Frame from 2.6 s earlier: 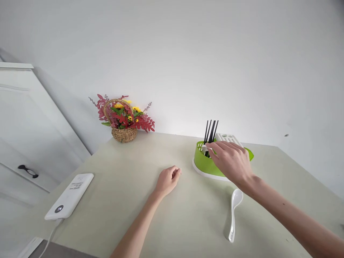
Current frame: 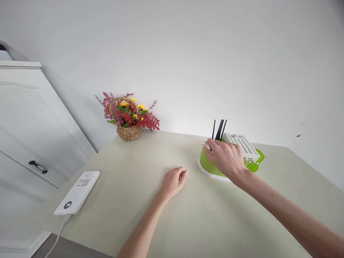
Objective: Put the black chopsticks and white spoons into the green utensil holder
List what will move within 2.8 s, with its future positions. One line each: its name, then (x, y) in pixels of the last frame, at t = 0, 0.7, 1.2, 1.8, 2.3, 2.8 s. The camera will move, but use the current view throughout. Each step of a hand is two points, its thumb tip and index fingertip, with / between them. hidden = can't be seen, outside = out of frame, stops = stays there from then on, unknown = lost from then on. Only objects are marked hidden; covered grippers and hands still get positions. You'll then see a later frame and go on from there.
white spoon: (214, 152) (214, 152) (214, 152) (254, 148) (264, 148) (264, 148)
white spoon: (206, 146) (207, 146) (207, 146) (245, 142) (254, 141) (254, 141)
green utensil holder: (228, 161) (228, 161) (229, 159) (266, 157) (278, 157) (278, 157)
right hand: (210, 146)/(210, 150) (239, 154)/(237, 141) (240, 150)/(241, 139) (280, 147)/(280, 136) (254, 182)/(250, 163) (216, 177)/(213, 165)

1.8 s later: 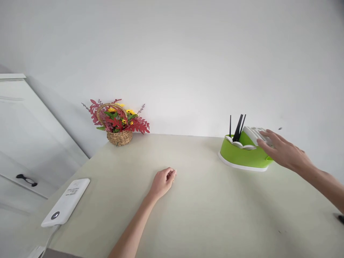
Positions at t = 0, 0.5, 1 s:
green utensil holder: (248, 152) (256, 151) (256, 151)
right hand: (258, 141)/(258, 132) (235, 177)/(230, 159) (203, 175)/(201, 164)

